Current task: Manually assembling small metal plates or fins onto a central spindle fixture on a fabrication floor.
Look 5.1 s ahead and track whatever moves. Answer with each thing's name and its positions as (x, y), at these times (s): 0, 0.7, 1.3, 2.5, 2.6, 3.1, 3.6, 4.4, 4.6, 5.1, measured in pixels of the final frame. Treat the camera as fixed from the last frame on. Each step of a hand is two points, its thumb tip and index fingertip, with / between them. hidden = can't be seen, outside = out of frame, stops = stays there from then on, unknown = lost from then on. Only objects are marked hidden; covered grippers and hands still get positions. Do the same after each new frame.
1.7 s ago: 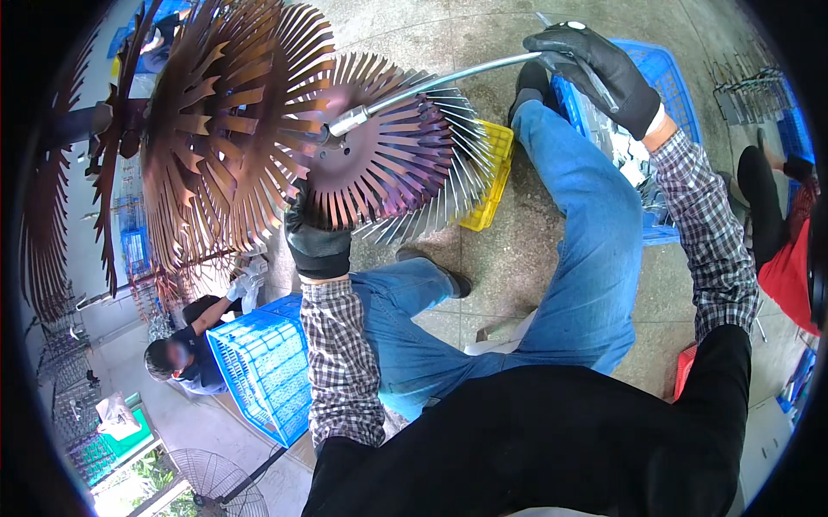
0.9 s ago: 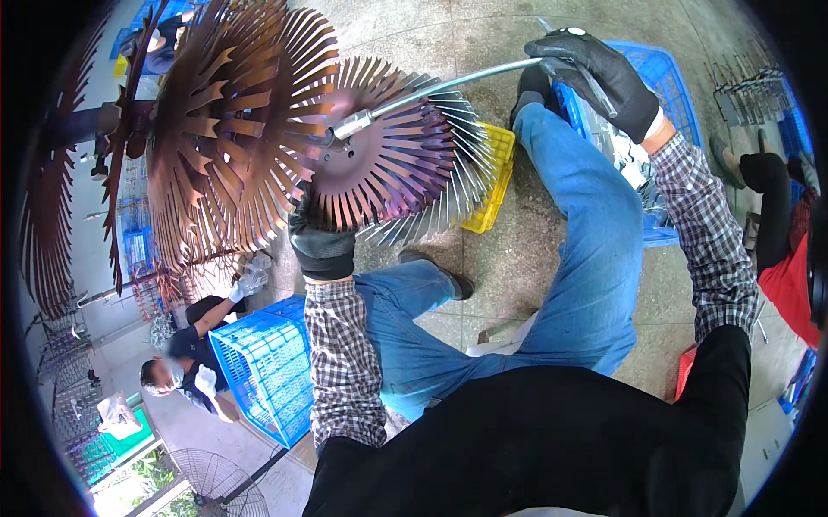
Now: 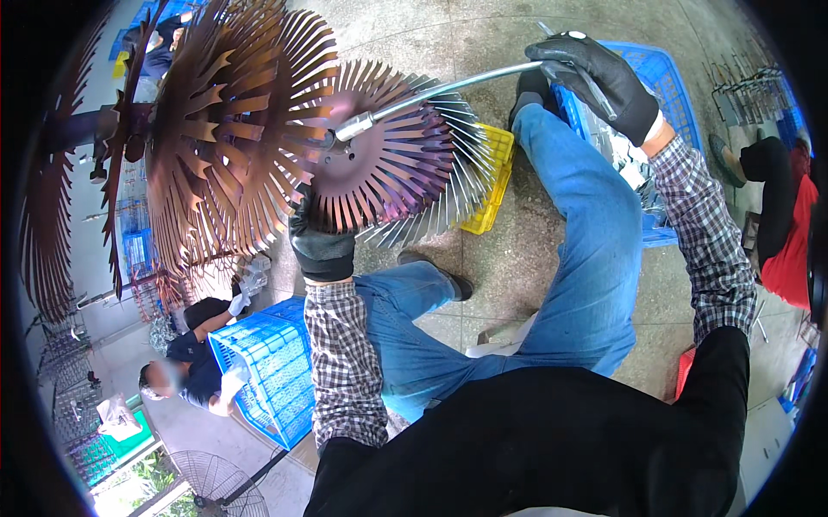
T-handle socket wrench: (462, 83) (462, 82) (462, 82) (478, 64) (478, 64) (461, 78) (468, 70) stops
spindle rack with slotted discs: hidden (308, 141) (308, 139) (307, 126) (305, 123) (286, 139) (290, 142) (302, 129) stops
notched metal plate: hidden hidden hidden hidden hidden hidden hidden (647, 180) (661, 191) (670, 222)

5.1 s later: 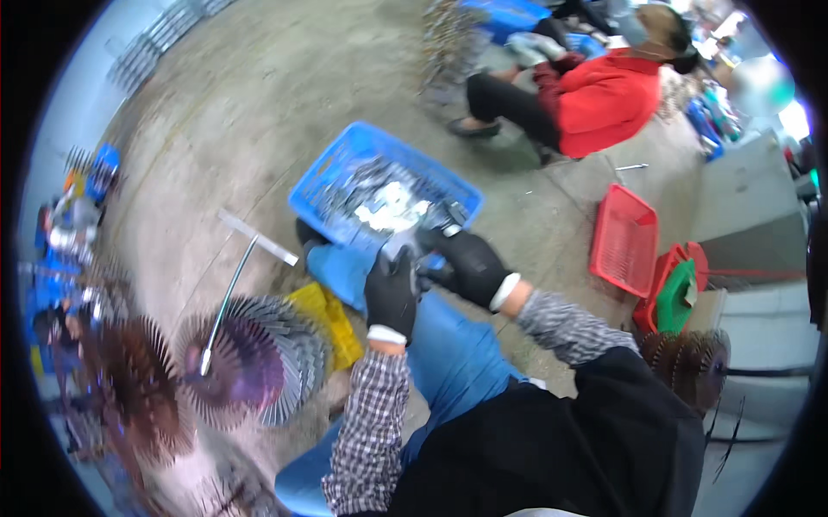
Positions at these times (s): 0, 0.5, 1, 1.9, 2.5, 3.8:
notched metal plate: (404, 251) (411, 274) (386, 289) (371, 296) (349, 319) (268, 335)
notched metal plate: (440, 220) (445, 199) (417, 202) hidden hidden hidden
left hand: (415, 256)/(413, 249) (424, 279)/(418, 259) (404, 288)/(404, 267) (360, 334)/(363, 324) (345, 347)/(349, 347) (267, 408)/(242, 393)
right hand: (435, 269)/(431, 238) (445, 218)/(454, 226) (429, 221)/(440, 225) (394, 315)/(388, 314) (393, 340)/(376, 318) (274, 332)/(284, 326)

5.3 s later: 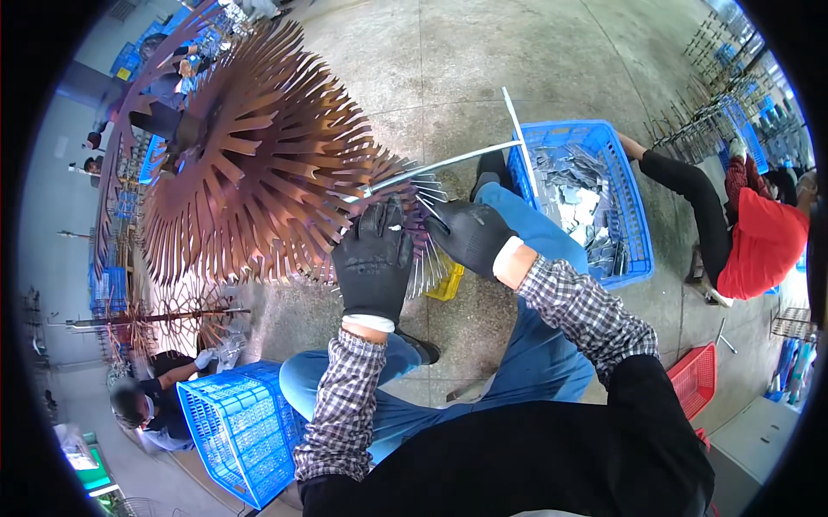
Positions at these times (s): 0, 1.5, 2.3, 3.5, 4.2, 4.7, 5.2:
spindle rack with slotted discs: (304, 181) (308, 198) (299, 190) (308, 178) (311, 195) (303, 196) (297, 190)
notched metal plate: (430, 208) (440, 215) (434, 222) (429, 221) (426, 227) stops
left hand: (404, 240)/(397, 204) (397, 250)/(390, 215) (402, 255)/(388, 215) (408, 231)/(410, 201) (392, 251)/(385, 211) (390, 257)/(384, 217) (308, 243)/(316, 215)
right hand: (436, 227)/(441, 219) (438, 234)/(438, 220) (437, 231)/(441, 222) (441, 229)/(445, 218) (469, 259)/(471, 232) (480, 255)/(476, 231) (513, 123)/(501, 130)

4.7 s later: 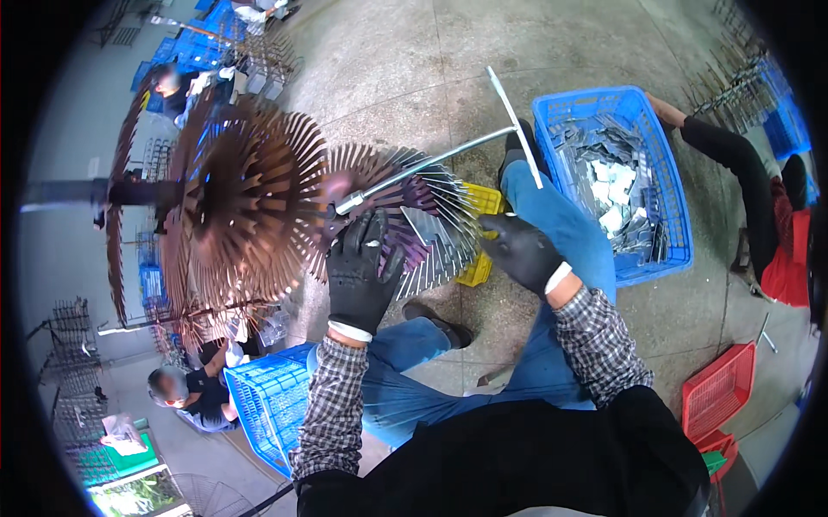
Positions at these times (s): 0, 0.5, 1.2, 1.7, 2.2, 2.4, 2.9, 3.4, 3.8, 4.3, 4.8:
T-handle socket wrench: (433, 159) (428, 162) (434, 141) (465, 140) (480, 131) (465, 140) (459, 138) (443, 172) (428, 175) (433, 162) (438, 157)
spindle rack with slotted discs: (298, 209) (307, 195) (326, 170) (328, 171) (333, 171) (337, 171) (326, 171) (303, 194) (306, 191) (314, 201) (318, 183)
left hand: (396, 254)/(383, 217) (326, 239)/(330, 214) (371, 200)/(346, 191) (380, 195)/(358, 178) (363, 211)/(340, 198) (380, 207)/(356, 194) (374, 212)/(345, 207) (366, 214)/(355, 204) (361, 212)/(342, 204) (371, 209)/(347, 202) (373, 210)/(346, 206)
right hand: (493, 247)/(488, 222) (514, 103)/(506, 111) (508, 80)/(518, 95) (557, 81)/(573, 86) (552, 114)/(566, 121) (541, 109)/(549, 126) (536, 88)/(539, 114) (534, 127)/(519, 130) (537, 134)/(517, 121) (516, 94)/(499, 113) (517, 82)/(510, 120)

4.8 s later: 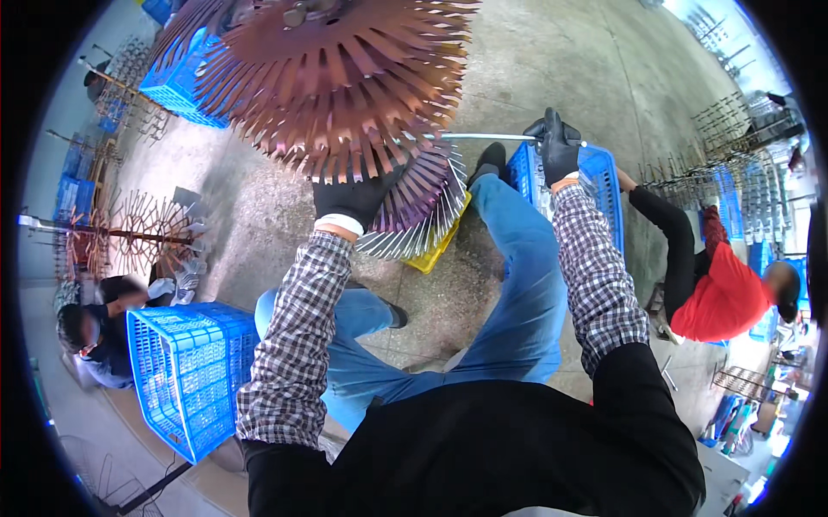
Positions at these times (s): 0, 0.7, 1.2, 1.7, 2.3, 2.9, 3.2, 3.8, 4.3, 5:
T-handle socket wrench: (485, 136) (544, 142) (554, 358) (532, 379) (532, 379) (532, 379) hidden hidden hidden hidden
spindle rack with slotted discs: (362, 110) (365, 101) (341, 121) (324, 117) (301, 153) (298, 174) (326, 162) (320, 152) (320, 152) (315, 166)
notched metal plate: hidden hidden hidden hidden hidden (576, 205) (598, 218) (420, 326) (445, 313) (441, 234)
left hand: (398, 158)/(374, 144) (400, 158)/(383, 145) (364, 145)/(345, 138) (321, 142)/(321, 126) (303, 172)/(307, 149) (312, 192)/(304, 178) (295, 193)/(277, 182) (415, 332)/(413, 329) (433, 318)/(438, 305) (338, 260)/(351, 235)
right hand: (554, 111)/(534, 134) (598, 151)/(594, 150) (582, 363)/(567, 369) (587, 338)/(585, 332) (573, 259)/(572, 252) (568, 210)/(572, 203) (617, 235)/(605, 233) (454, 339)/(452, 323) (453, 316)/(455, 292) (439, 252)/(441, 239)

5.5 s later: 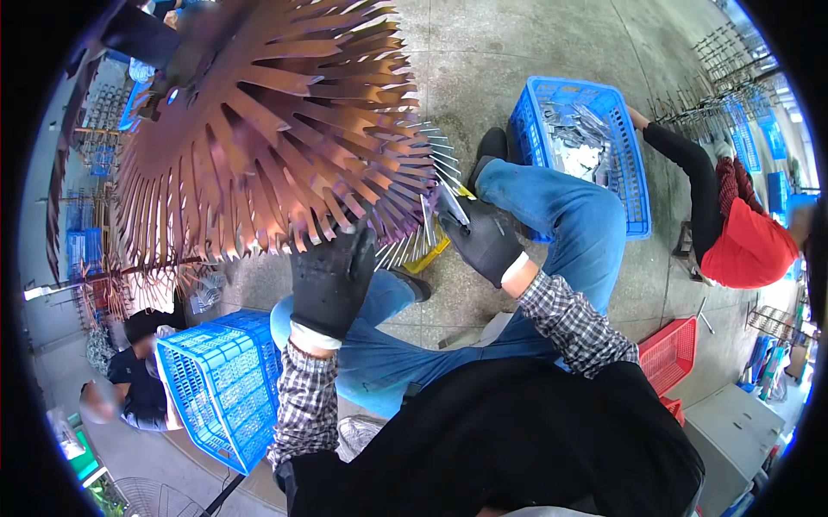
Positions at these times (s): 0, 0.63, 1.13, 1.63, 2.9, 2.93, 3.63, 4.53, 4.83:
spindle rack with slotted discs: (310, 155) (322, 140) (329, 143) (325, 135) (318, 161) (321, 157) (319, 137) (310, 146) (306, 149)
notched metal plate: (452, 204) (453, 204) (453, 198) (449, 198) (436, 213) stops
notched metal plate: hidden hidden hidden hidden hidden hidden (590, 171) (469, 186) (451, 188)
left hand: (369, 243)/(372, 211) (397, 220)/(411, 183) (417, 212)/(425, 183) (419, 213)/(424, 182) (353, 226)/(366, 192) (354, 225)/(366, 192) (388, 255)/(391, 230) (367, 237)/(373, 210) (366, 245)/(370, 214)
right hand: (451, 223)/(452, 209) (450, 217)/(456, 213) (453, 217)/(460, 208) (453, 218)/(453, 199) (599, 160)/(600, 148) (596, 159)/(597, 147) (628, 183)/(612, 168) (477, 201)/(479, 196) (457, 201)/(459, 194)

